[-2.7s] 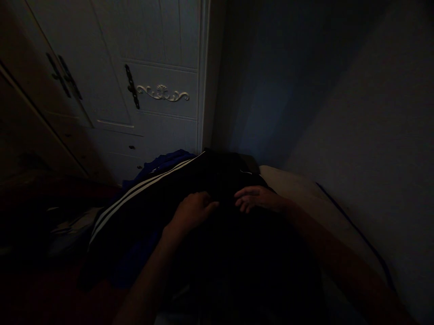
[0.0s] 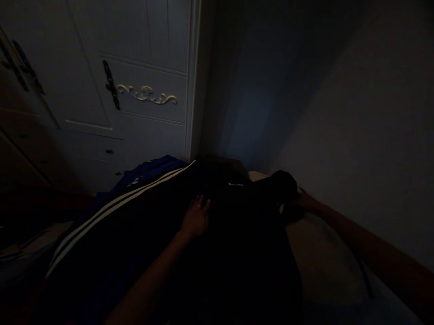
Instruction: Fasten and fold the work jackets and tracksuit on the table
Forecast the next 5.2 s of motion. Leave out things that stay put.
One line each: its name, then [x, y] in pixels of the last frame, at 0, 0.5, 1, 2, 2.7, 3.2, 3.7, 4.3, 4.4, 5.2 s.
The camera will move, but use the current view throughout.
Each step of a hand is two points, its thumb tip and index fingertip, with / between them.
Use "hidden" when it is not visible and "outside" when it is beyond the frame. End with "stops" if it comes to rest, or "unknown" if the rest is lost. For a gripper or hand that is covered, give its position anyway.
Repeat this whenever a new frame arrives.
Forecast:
black jacket with white stripes: [218, 233] [218, 234] [217, 236] [210, 244] [209, 237] [208, 233] [213, 239] [216, 239] stops
left hand: [208, 213]/[210, 202] [209, 214]/[210, 202] [212, 220]/[208, 204] [138, 202]/[136, 204] unknown
right hand: [286, 204]/[287, 202] [320, 170]/[315, 170] [279, 203]/[272, 202] [205, 205]/[208, 196] [210, 199]/[211, 198] [211, 164]/[213, 167] [221, 178]/[223, 176] unknown

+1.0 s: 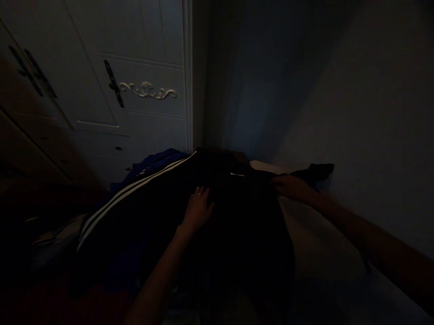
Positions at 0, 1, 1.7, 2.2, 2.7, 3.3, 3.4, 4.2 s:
black jacket with white stripes: [218, 218] [211, 225] [211, 220] [210, 217] [214, 221] [217, 221] stops
left hand: [212, 203]/[208, 190] [145, 188]/[143, 190] unknown
right hand: [276, 187]/[270, 187] [205, 189]/[208, 183] [210, 186]/[211, 185] [211, 154]/[213, 156] [221, 166]/[223, 164] unknown

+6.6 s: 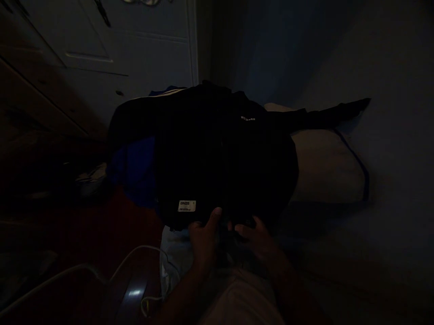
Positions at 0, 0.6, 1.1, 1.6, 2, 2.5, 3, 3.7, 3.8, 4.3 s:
left hand: [221, 207]/[219, 221] [225, 214]/[221, 221] [224, 210]/[221, 218] [231, 218]/[226, 224] [232, 225]/[227, 229] [226, 228]/[225, 233] [225, 229]/[223, 241] [226, 231]/[221, 232] [226, 234]/[222, 235] [229, 236]/[228, 238]

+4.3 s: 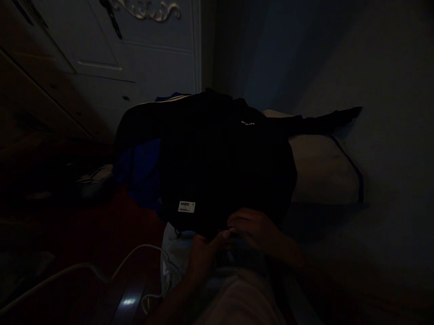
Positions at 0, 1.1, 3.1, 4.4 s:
left hand: [230, 231]/[228, 235] [230, 236]/[231, 247] [216, 180]/[215, 181] [214, 140]/[213, 138]
right hand: [233, 228]/[227, 229] [227, 194]/[227, 194] [223, 136]/[223, 136] [231, 127]/[228, 131]

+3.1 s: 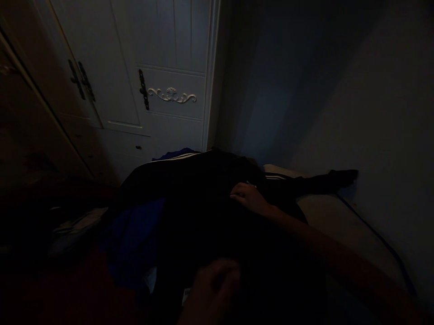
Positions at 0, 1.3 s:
left hand: [226, 264]/[225, 261] [222, 200]/[220, 195]
right hand: [231, 197]/[231, 197] [238, 185]/[235, 189]

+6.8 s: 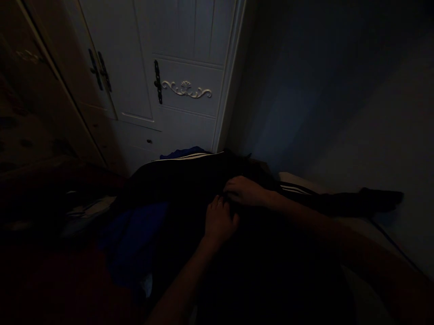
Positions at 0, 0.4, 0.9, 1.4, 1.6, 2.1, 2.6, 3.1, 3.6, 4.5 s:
black jacket with white stripes: [237, 244] [239, 249] [240, 251] [241, 252] [241, 252] [239, 249] [235, 237] [237, 230] [235, 232] [235, 234]
left hand: [236, 213]/[229, 204] [238, 216]/[232, 204] [244, 225]/[233, 204] [243, 225]/[234, 204] [243, 225]/[234, 204] [244, 227]/[238, 206] stops
right hand: [230, 192]/[225, 191] [243, 221]/[240, 214] [240, 221]/[240, 214] [239, 218]/[242, 216] [242, 213]/[242, 213] [240, 189]/[241, 190] [245, 159]/[247, 161] [245, 154]/[247, 153] [246, 161]/[248, 161] [251, 163]/[249, 158]

